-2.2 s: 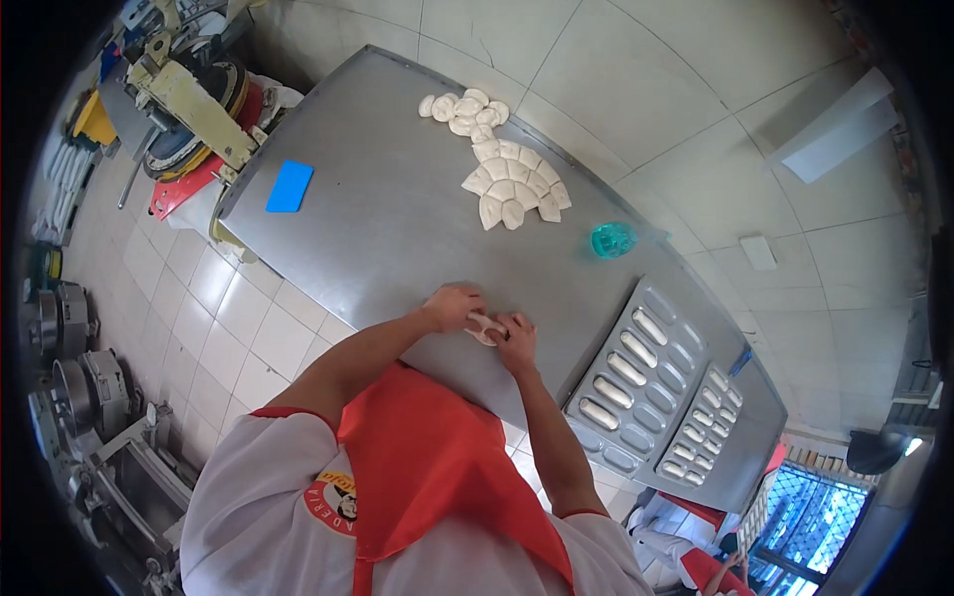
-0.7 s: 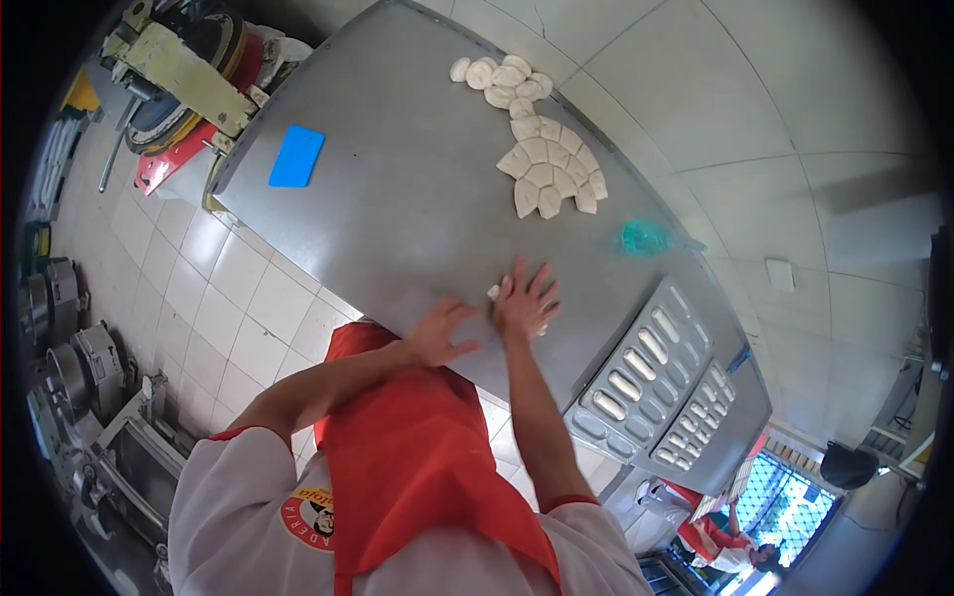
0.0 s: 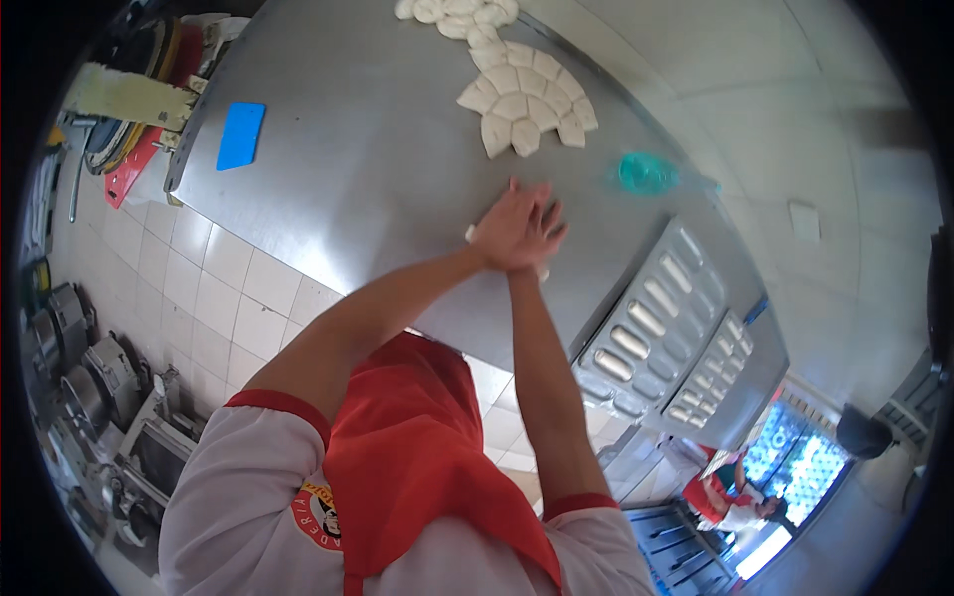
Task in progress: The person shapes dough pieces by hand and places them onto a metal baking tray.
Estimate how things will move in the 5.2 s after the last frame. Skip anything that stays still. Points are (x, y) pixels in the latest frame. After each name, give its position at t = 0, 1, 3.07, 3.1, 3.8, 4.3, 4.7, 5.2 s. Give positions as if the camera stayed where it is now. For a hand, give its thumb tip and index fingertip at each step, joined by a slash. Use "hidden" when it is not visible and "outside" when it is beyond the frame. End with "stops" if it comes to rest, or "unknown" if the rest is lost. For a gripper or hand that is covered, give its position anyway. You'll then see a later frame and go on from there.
pale dough piece: (507, 253) (505, 294) (687, 249) stops
pale dough piece: (495, 136) (495, 136) (495, 136) (495, 136) (485, 136) (476, 259) (515, 275) (486, 289)
left hand: (551, 251)/(543, 187) (480, 285)/(477, 247) (652, 233)/(660, 224) (650, 232)/(658, 223) (475, 122)/(463, 116) (487, 237)/(481, 224) (543, 265)/(524, 258) (477, 260)/(491, 245)
right hand: (505, 218)/(534, 190) (476, 289)/(488, 262) (684, 263)/(685, 257) (682, 264)/(683, 257) (621, 337)/(623, 329) (484, 254)/(482, 238) (561, 271)/(531, 250) (469, 303)/(478, 290)

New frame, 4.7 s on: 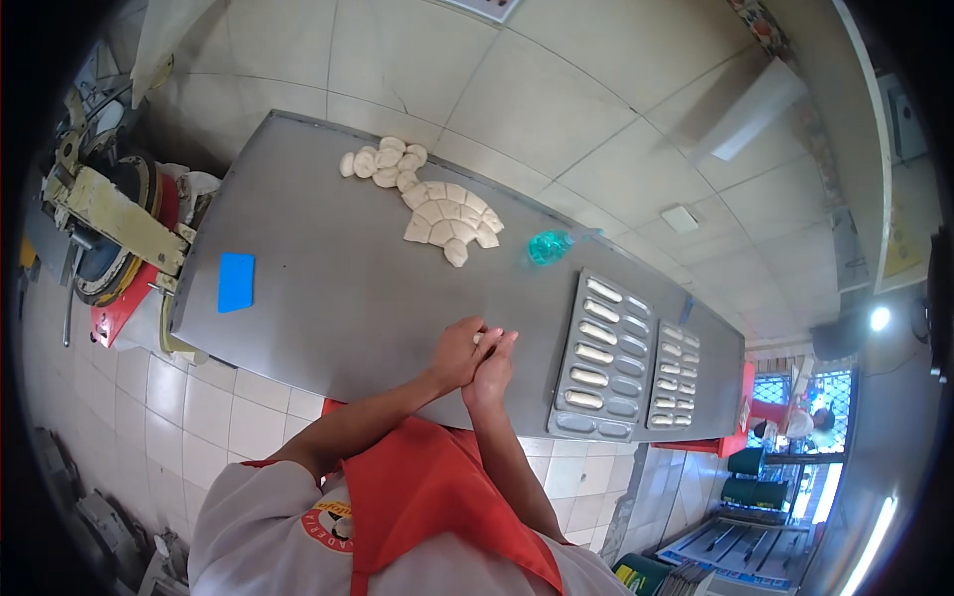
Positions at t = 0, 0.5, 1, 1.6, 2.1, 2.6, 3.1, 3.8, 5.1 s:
pale dough piece: (483, 341) (464, 366) (465, 370) (457, 374) (457, 373) (459, 378) (451, 392) (453, 384) (461, 352)
left hand: (498, 333)/(483, 336) (448, 355)/(454, 340) (452, 373)/(453, 358) (452, 365)/(450, 354) (455, 378)/(450, 363) (450, 384)/(448, 366) (429, 403)/(425, 371) (475, 445)/(477, 394) (480, 363)/(478, 336)
right hand: (511, 335)/(486, 329) (453, 388)/(456, 376) (470, 374)/(465, 362) (464, 366)/(466, 352) (460, 381)/(462, 370) (456, 383)/(461, 368) (450, 405)/(453, 382) (439, 395)/(450, 371) (459, 361)/(475, 335)

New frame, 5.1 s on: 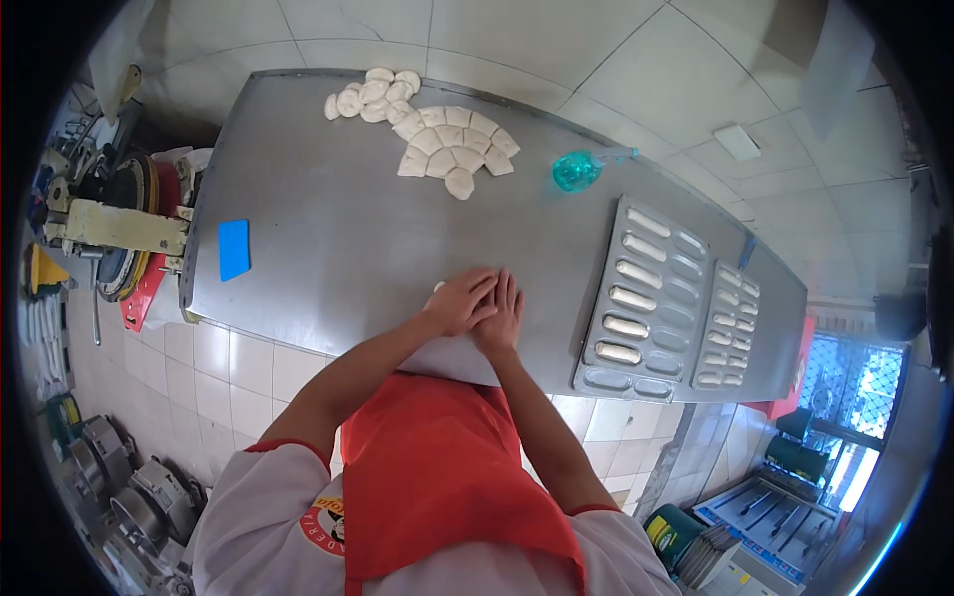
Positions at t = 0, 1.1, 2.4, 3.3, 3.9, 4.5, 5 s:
pale dough piece: (471, 297) (574, 348) (662, 365) stops
pale dough piece: (459, 183) (459, 183) (476, 256) (499, 307) (509, 319) (490, 314) (488, 316)
left hand: (492, 308)/(492, 277) (547, 342)/(552, 334) (451, 234)/(430, 230) (496, 272)/(494, 289) (467, 283)/(460, 263) (488, 289)/(490, 273) (490, 306)/(487, 290)
right hand: (474, 305)/(492, 274) (591, 360)/(596, 353) (644, 398)/(648, 389) (505, 302)/(510, 289) (476, 332)/(483, 311) (497, 289)/(500, 276) (498, 304)/(502, 289)

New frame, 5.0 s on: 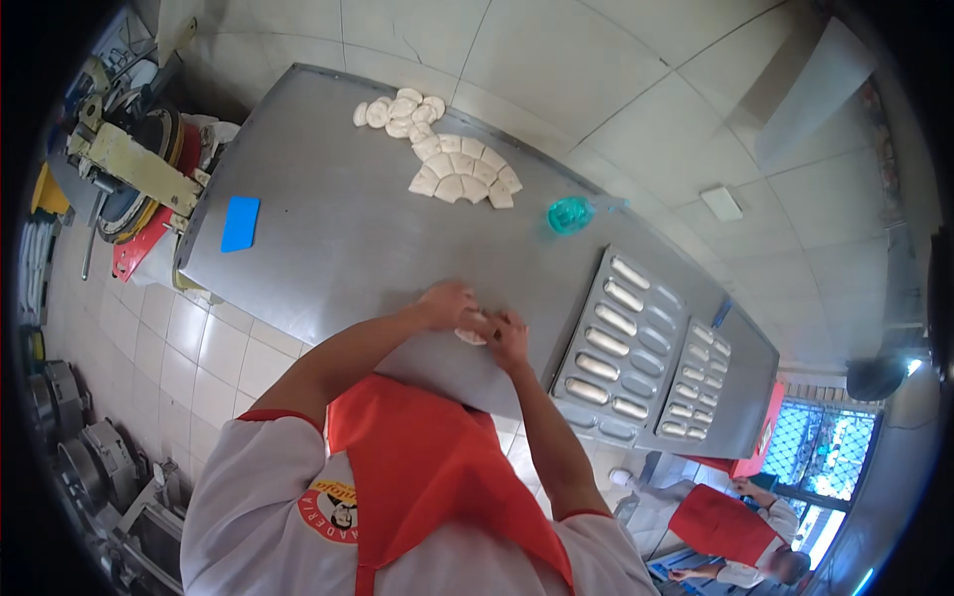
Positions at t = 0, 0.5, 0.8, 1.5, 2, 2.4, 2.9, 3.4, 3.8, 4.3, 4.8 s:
pale dough piece: (473, 329) (472, 326) (472, 331) (473, 341) (463, 336) (480, 307) (484, 290) (480, 330) (514, 341) (642, 388) (638, 385)
left hand: (472, 328)/(471, 313) (467, 329)/(468, 309) (466, 331)/(468, 314) (458, 350)/(463, 330) (483, 384)/(488, 339) (509, 320)/(503, 277) (519, 272)/(508, 241) (457, 330)/(466, 312) (484, 337)/(486, 329) (612, 384)/(615, 377) (577, 338)/(574, 315)
right hand: (479, 328)/(485, 315) (473, 338)/(478, 323) (471, 337)/(476, 322) (469, 355)/(475, 334) (445, 354)/(456, 330) (463, 309)/(476, 287) (488, 277)/(503, 249) (498, 351)/(508, 330) (526, 359)/(530, 346) (638, 396)/(643, 385) (636, 397)/(651, 387)

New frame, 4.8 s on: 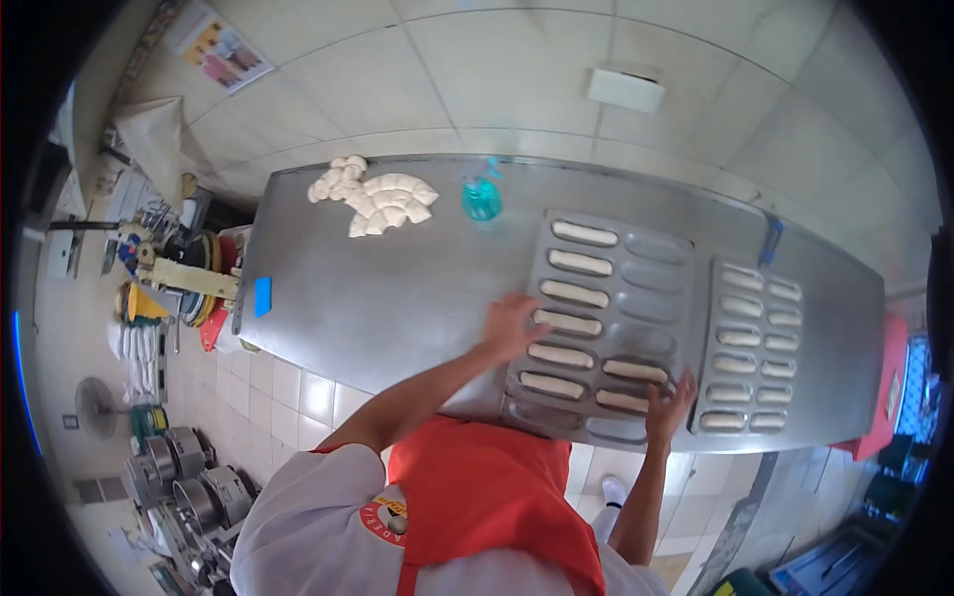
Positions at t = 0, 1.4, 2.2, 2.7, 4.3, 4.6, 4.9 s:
pale dough piece: (417, 212) (415, 333) (447, 346) (445, 348) (455, 359) stops
left hand: (543, 326)/(534, 301) (420, 335)/(430, 336) (442, 377)/(453, 358) (452, 346)/(450, 329) (452, 361)/(447, 345) stops
right hand: (658, 386)/(677, 369) (433, 310)/(428, 323) (447, 383)/(449, 361) (464, 347)/(464, 333) (468, 362)/(462, 343) stops

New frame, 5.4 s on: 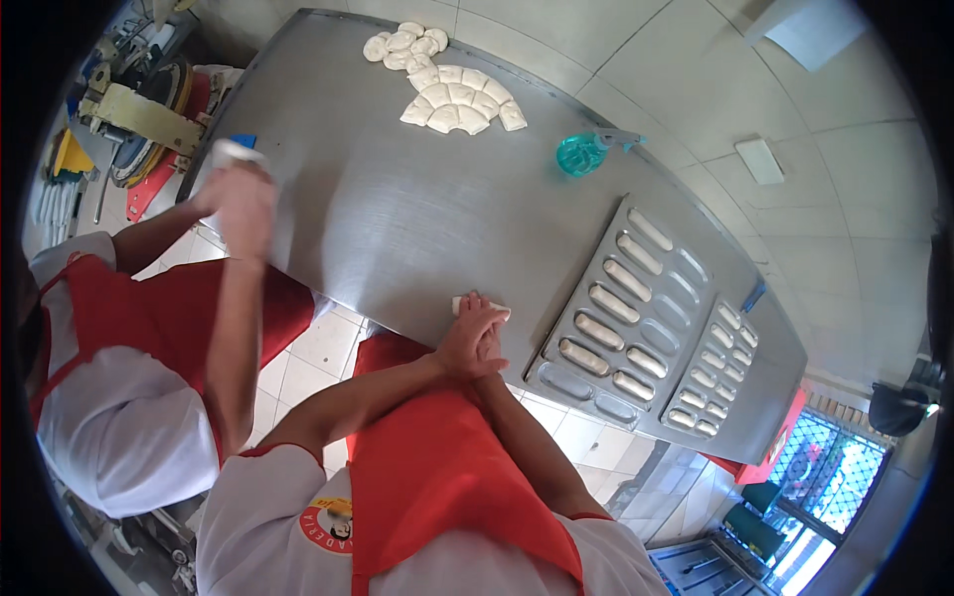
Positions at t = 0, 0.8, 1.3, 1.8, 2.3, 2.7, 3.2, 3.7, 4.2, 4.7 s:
pale dough piece: (480, 308) (494, 294) (492, 287) (494, 300) (628, 340) (661, 336) stops
pale dough piece: (513, 116) (513, 116) (513, 116) (513, 116) (513, 116) (513, 116) (513, 116) (503, 113) (543, 316) (574, 336)
left hand: (505, 353)/(505, 310) (522, 311)/(514, 269) (512, 295)/(512, 264) (465, 302)/(472, 277) (593, 325)/(606, 318) (628, 324)/(636, 318) (605, 278)/(605, 272) (504, 122)/(505, 121) (529, 292)/(530, 294) (577, 319)/(560, 316)

